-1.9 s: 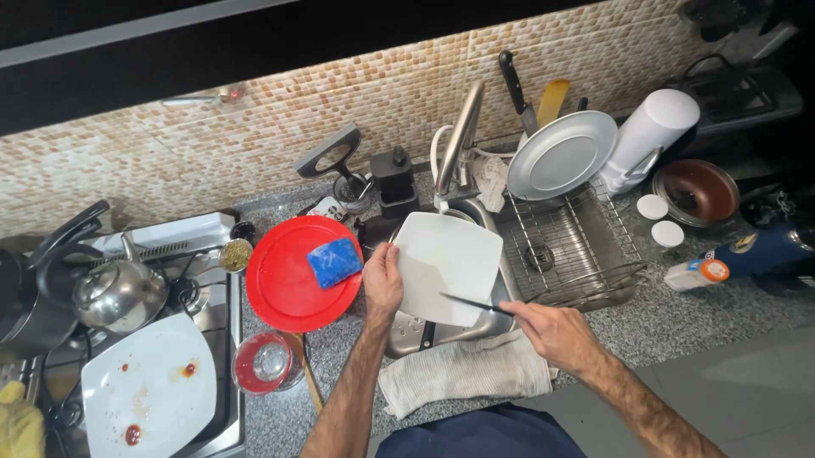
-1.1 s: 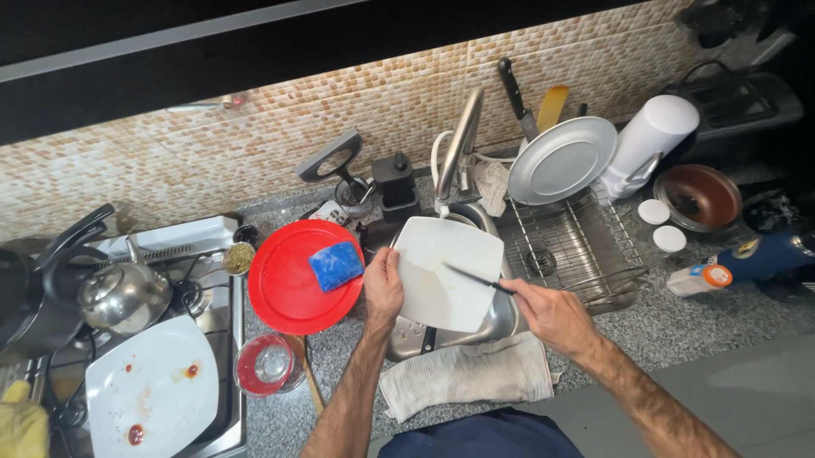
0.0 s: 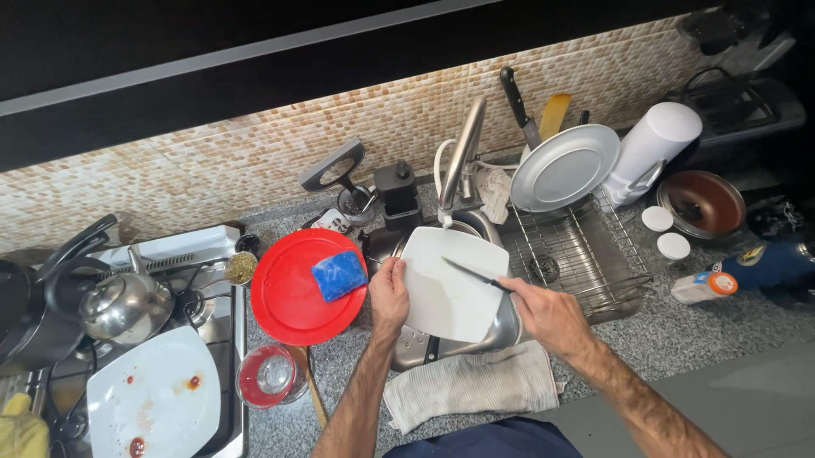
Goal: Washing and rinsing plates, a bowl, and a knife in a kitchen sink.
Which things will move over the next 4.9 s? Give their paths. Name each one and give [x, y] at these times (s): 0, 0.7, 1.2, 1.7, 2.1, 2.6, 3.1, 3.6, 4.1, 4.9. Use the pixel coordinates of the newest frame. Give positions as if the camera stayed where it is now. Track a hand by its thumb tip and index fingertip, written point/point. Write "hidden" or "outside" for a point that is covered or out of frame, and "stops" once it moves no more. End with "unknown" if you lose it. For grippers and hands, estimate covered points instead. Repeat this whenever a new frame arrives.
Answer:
small white square plate: [452, 284] [451, 275] [457, 263] [451, 259] [433, 261] [430, 279] [443, 310] [439, 329] [454, 340] [460, 337]
black-handled table knife: [480, 276] [476, 277] [477, 258] [486, 250] [483, 237] [471, 228] [323, 283] [303, 302] stops
blue sponge: [339, 275] [339, 275] [339, 275] [339, 275] [339, 275] [339, 275] [339, 275] [348, 252] [431, 329] [447, 362]
left hand: [400, 260]/[405, 265] [404, 253]/[409, 256] [409, 244]/[416, 248] [403, 243]/[408, 247] [387, 243]/[391, 249] [389, 265]/[393, 270] [397, 316]/[398, 316] [389, 331]/[398, 333] [412, 336]/[417, 341] [417, 320]/[417, 331]
right hand: [514, 298]/[502, 281] [507, 295]/[496, 277] [508, 274]/[499, 260] [517, 266]/[508, 255] [510, 241]/[505, 238] [497, 228]/[492, 225] [334, 287]/[329, 275] [355, 276]/[343, 232] [431, 347]/[441, 323] [442, 373]/[443, 357]

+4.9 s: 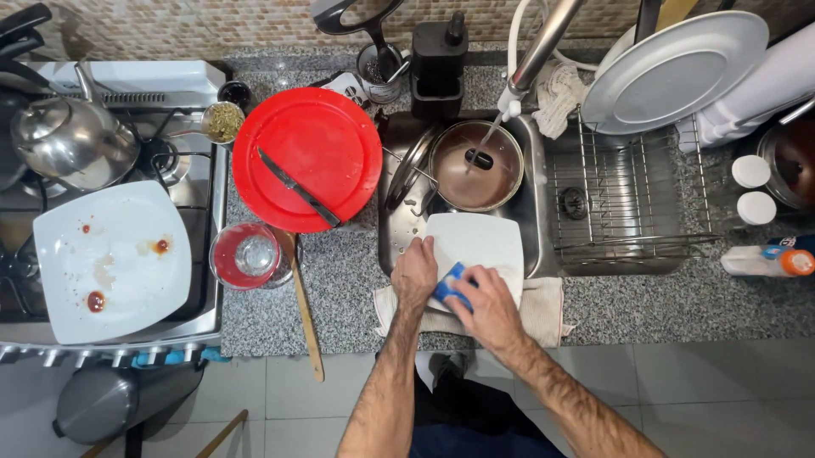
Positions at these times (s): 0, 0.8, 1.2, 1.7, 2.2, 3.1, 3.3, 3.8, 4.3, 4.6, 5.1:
small white square plate: [474, 262] [473, 266] [472, 260] [470, 264] [468, 267] [466, 264] [473, 263] [471, 261] [474, 186] [483, 168] [490, 167]
blue sponge: [455, 288] [450, 270] [440, 250] [475, 270] [482, 254] [481, 245] [447, 275] [333, 157] stops
left hand: [428, 234]/[424, 246] [427, 236]/[427, 248] [426, 238]/[424, 248] [424, 238]/[420, 241] [418, 238]/[419, 251] [420, 237]/[421, 251] [424, 236]/[425, 248] [418, 245]/[417, 246] [423, 165]/[424, 178] [430, 152]/[432, 164] [433, 162]/[444, 166]
right hand: [449, 301]/[455, 283] [452, 279]/[458, 266] [444, 262]/[449, 249] [477, 270]/[479, 258] [475, 261]/[481, 249] [477, 248]/[482, 241] [451, 275]/[455, 266] [327, 161]/[337, 136] [470, 101]/[460, 122] [471, 101]/[478, 136] [531, 133]/[524, 148]

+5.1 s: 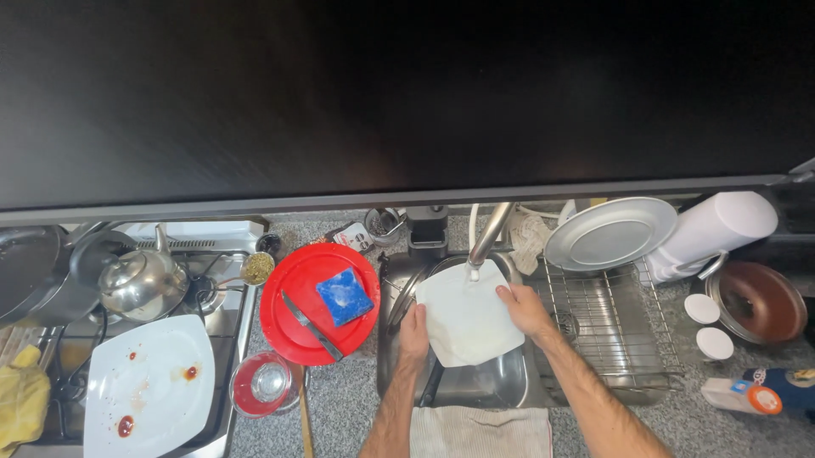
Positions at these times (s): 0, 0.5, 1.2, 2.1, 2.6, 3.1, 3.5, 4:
small white square plate: [469, 312] [469, 304] [471, 316] [469, 311] [463, 307] [453, 311] [462, 306] [453, 292]
left hand: [421, 306]/[432, 308] [412, 291]/[438, 294] [415, 295]/[441, 303] [410, 293]/[435, 292] [403, 293]/[431, 290] [399, 292]/[423, 295] [412, 300]/[438, 313] [411, 277]/[414, 276]
right hand: [499, 287]/[496, 296] [507, 287]/[504, 281] [477, 253]/[475, 230] [441, 309]/[458, 285] [438, 299]/[451, 277] [452, 348]/[463, 300] [481, 324]/[478, 313] [488, 308]/[482, 297]

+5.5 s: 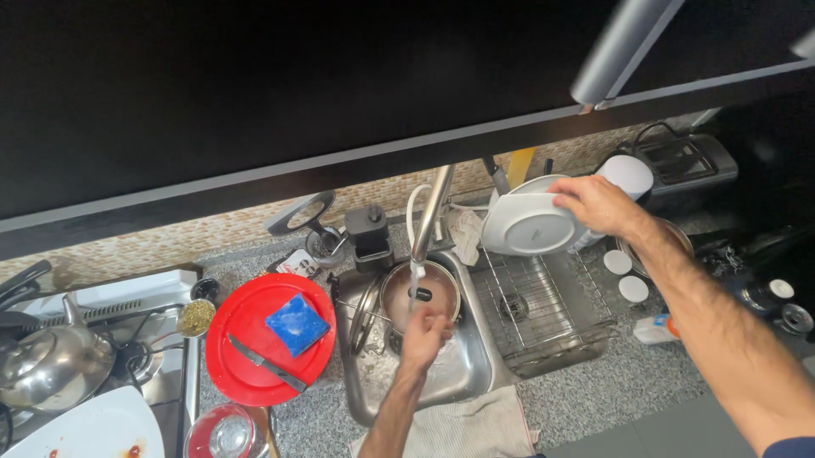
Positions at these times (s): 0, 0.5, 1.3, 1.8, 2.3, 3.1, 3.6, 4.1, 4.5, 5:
black-handled table knife: [266, 363] [266, 363] [271, 361] [278, 333] [431, 329] [419, 340] [409, 304] [415, 287] [431, 280] hidden
blue sponge: [297, 324] [297, 324] [297, 324] [314, 305] [438, 344] [420, 347] [456, 322] [472, 349] [468, 351] [466, 354]
left hand: [442, 318]/[443, 314] [273, 343]/[265, 350] [257, 347]/[239, 369] [284, 365]/[269, 368] [423, 359]/[418, 355] [407, 368]/[404, 372] [401, 325]/[407, 324] [417, 301]/[416, 293] [430, 301]/[433, 294] [509, 165]/[507, 159]
right hand: [555, 200]/[548, 192] [554, 198]/[551, 194] [343, 349]/[336, 325] [294, 346]/[295, 293] [457, 341]/[434, 334] [436, 336]/[419, 336] [459, 306]/[450, 313] [477, 334]/[465, 341] stops

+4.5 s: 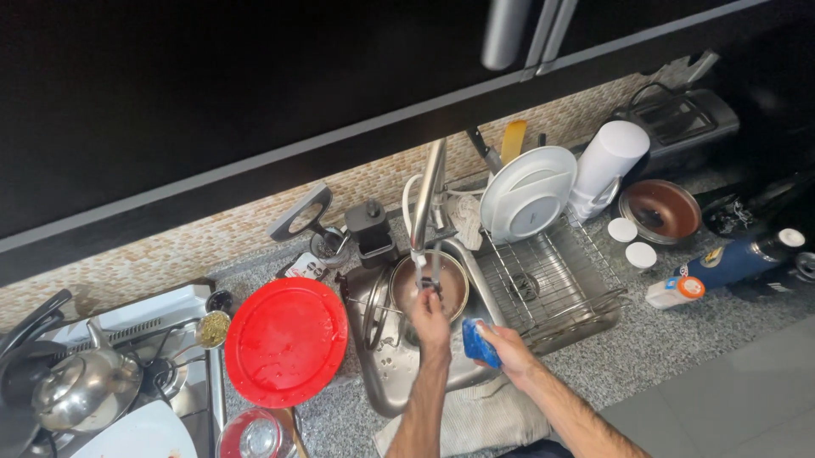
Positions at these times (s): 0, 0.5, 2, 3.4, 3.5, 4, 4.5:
blue sponge: [479, 342] [477, 345] [440, 354] [455, 355] [429, 385] [437, 410] [464, 381]
round red plate: [287, 342] [287, 342] [286, 361] [443, 381] [447, 385] [451, 395] [453, 390]
left hand: [435, 295]/[437, 288] [493, 153]/[491, 148] [283, 421]/[276, 421] [407, 414]/[399, 407] [406, 420]/[397, 415] [404, 423]/[406, 426] [410, 419]/[412, 425]
right hand: [480, 322]/[470, 335] [483, 324]/[476, 332] [439, 334]/[429, 349] [443, 365]/[447, 346] [431, 394]/[428, 371] [440, 428]/[432, 411] [465, 392]/[456, 384]

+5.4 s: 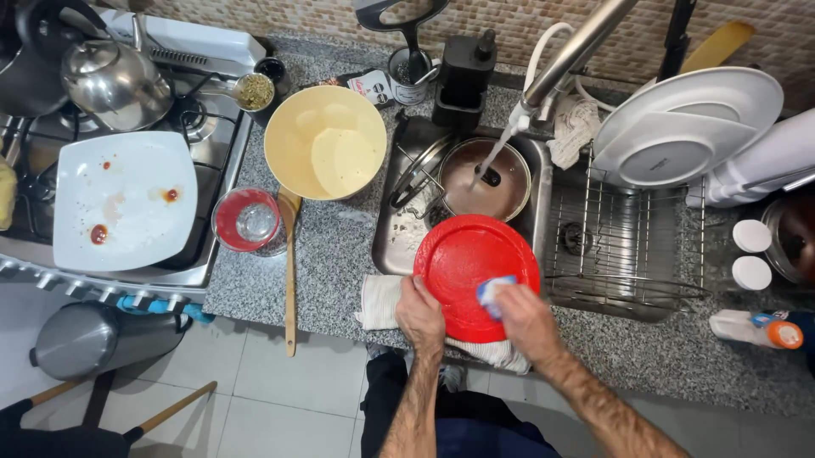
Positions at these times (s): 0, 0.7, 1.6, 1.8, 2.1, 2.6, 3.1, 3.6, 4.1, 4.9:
blue sponge: [495, 295] [518, 210] [536, 201] [580, 196] [542, 188] [541, 169] [466, 196] [346, 172] stops
round red plate: [476, 277] [481, 263] [501, 232] [522, 217] [500, 223] [492, 223] [474, 242] [472, 201] [495, 196] [491, 188]
left hand: [418, 278]/[419, 282] [460, 214]/[458, 217] [500, 187]/[493, 181] [472, 188]/[475, 178] [495, 185]/[490, 179] [471, 168]/[470, 177] [413, 201]/[426, 208] [413, 190]/[427, 190] [432, 185]/[448, 184] [444, 158]/[448, 162]
right hand: [496, 303]/[495, 296] [516, 225]/[513, 201] [547, 206]/[558, 179] [576, 199]/[583, 181] [543, 193]/[552, 177] [545, 189]/[549, 156] [475, 213]/[462, 183] [477, 190]/[458, 186] [492, 147]/[490, 166] [532, 214]/[523, 209]

